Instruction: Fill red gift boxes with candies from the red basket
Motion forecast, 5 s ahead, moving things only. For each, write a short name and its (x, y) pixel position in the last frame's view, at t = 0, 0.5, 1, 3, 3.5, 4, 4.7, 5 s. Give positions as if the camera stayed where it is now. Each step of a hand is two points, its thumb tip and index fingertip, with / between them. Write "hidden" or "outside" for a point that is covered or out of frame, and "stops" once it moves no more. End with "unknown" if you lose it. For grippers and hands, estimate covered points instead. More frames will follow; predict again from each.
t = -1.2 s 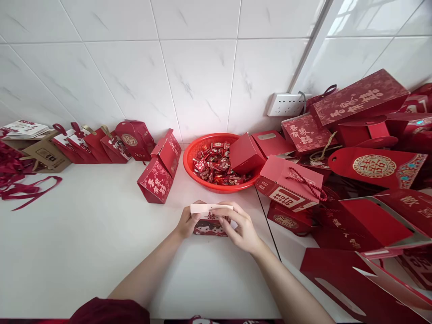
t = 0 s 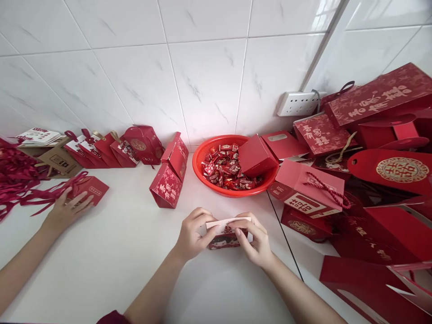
white and red gift box with cartoon couple: (225, 233) (125, 204) (147, 145) (162, 146) stops
plain red gift box with white interior: (257, 157) (257, 157) (257, 157) (257, 157) (257, 157) (252, 158) (213, 181) (221, 226)
left hand: (217, 225)/(217, 227) (85, 219)/(85, 235) (139, 143)/(140, 149) unknown
right hand: (239, 230)/(231, 227) (248, 226)/(247, 216) (239, 224)/(233, 218) unknown

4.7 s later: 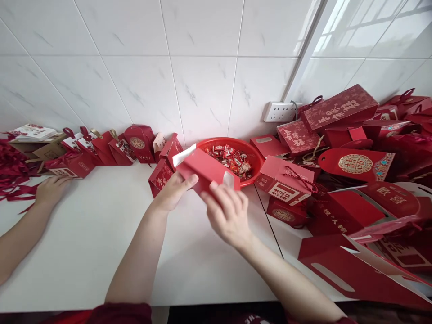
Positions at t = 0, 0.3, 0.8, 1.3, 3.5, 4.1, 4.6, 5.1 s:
plain red gift box with white interior: (206, 172) (213, 213) (215, 212) (208, 228) (221, 213) stops
left hand: (199, 177)/(203, 162) (217, 202)/(218, 199) (224, 195)/(229, 199) (201, 221)/(216, 208) (221, 208)/(221, 202) stops
right hand: (213, 204)/(202, 195) (219, 222)/(213, 216) (227, 219)/(228, 217) (217, 258)/(224, 248) (220, 160)/(221, 164) (218, 166)/(219, 164) (216, 170)/(215, 172) (220, 182)/(215, 177)

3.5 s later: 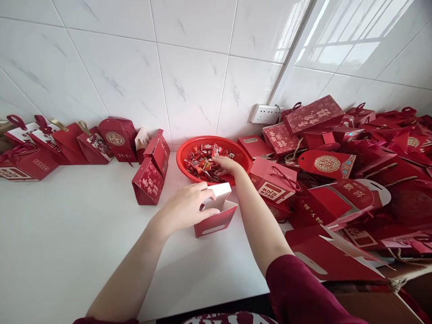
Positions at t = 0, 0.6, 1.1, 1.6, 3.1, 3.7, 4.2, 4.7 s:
red candy packet with white lettering: hidden hidden hidden hidden (226, 154) (219, 185) (212, 183) (213, 185)
left hand: (217, 209)/(216, 203) (216, 208)/(215, 204) (216, 208)/(215, 204) (215, 208)/(213, 204) (211, 184)/(209, 190) (219, 194)/(216, 180) (219, 190)/(214, 181) (219, 188)/(216, 180)
right hand: (211, 159)/(211, 164) (210, 166)/(211, 164) (208, 170)/(206, 172) (211, 182)/(206, 177) (222, 155)/(219, 150) (235, 189)/(225, 194) (238, 179)/(226, 179) (220, 193)/(220, 182)

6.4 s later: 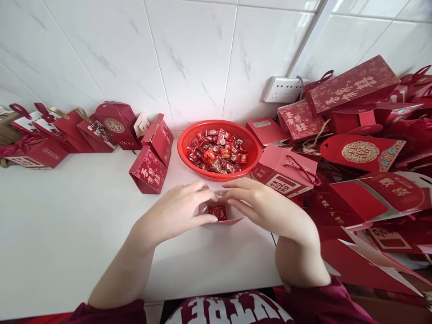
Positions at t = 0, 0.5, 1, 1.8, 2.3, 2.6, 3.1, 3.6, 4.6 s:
plain red gift box with white interior: (220, 211) (220, 208) (219, 208) (223, 208) (223, 204) (223, 204) (223, 204) (223, 204) (222, 198)
dark candy packet with red ends: hidden hidden hidden hidden (241, 155) (237, 178) (219, 160) (225, 162) (244, 158)
left hand: (215, 216)/(218, 204) (215, 216)/(217, 205) (217, 217)/(217, 206) (220, 218)/(219, 207) (218, 170)/(216, 167) (240, 181)/(239, 184) (223, 168)/(219, 169) (226, 169)/(228, 168) (221, 179)/(223, 187)
right hand: (232, 202)/(220, 205) (213, 170)/(215, 176) (211, 156)/(212, 152) (206, 168)/(207, 165) (243, 167)/(245, 156) (235, 190)/(236, 176) (232, 166)/(227, 160) (234, 157)/(235, 167) (252, 156)/(244, 155)

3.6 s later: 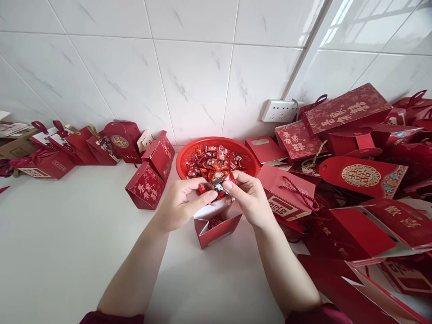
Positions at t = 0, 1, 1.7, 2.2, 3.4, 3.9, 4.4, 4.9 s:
plain red gift box with white interior: (217, 226) (215, 220) (215, 229) (202, 220) (204, 228) stops
dark candy packet with red ends: (216, 186) (233, 185) (212, 218) hidden hidden hidden hidden hidden
cream candy packet with red print: hidden hidden hidden hidden hidden (220, 155) (214, 170) (207, 188)
left hand: (216, 194)/(220, 192) (214, 201)/(216, 209) (206, 231)/(216, 217) (198, 224)/(209, 203) (201, 208)/(206, 214) (202, 208)/(205, 213) (208, 200)/(207, 193) (203, 181)/(204, 186)
right hand: (224, 182)/(226, 191) (239, 184)/(233, 181) (220, 212)/(221, 215) (213, 218)/(205, 218) (214, 174)/(216, 171) (211, 174)/(214, 169) (215, 166)/(219, 164) (205, 193)/(202, 184)

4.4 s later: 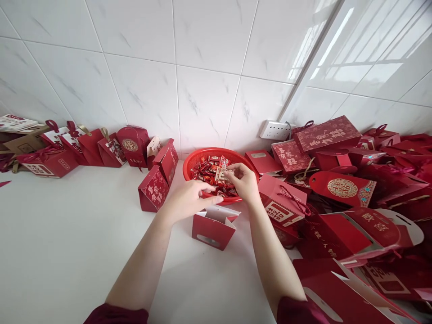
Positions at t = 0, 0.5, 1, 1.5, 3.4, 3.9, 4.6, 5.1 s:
plain red gift box with white interior: (214, 228) (214, 228) (214, 228) (217, 227) (202, 227) (215, 231) (220, 233) (221, 230)
cream candy packet with red print: (223, 175) (222, 187) (225, 186) (237, 192) hidden hidden hidden hidden
left hand: (221, 198)/(217, 194) (220, 180)/(218, 186) (223, 181)/(216, 193) (216, 210)/(220, 215) (207, 220)/(213, 213) (212, 226)/(237, 225) (213, 230)/(238, 218) (216, 225)/(236, 216)
right hand: (224, 171)/(226, 170) (222, 189)/(217, 184) (231, 184)/(222, 183) (241, 196)/(237, 195) (217, 195)/(208, 204) (207, 195)/(205, 197) (215, 177)/(217, 174) (211, 180)/(212, 176)

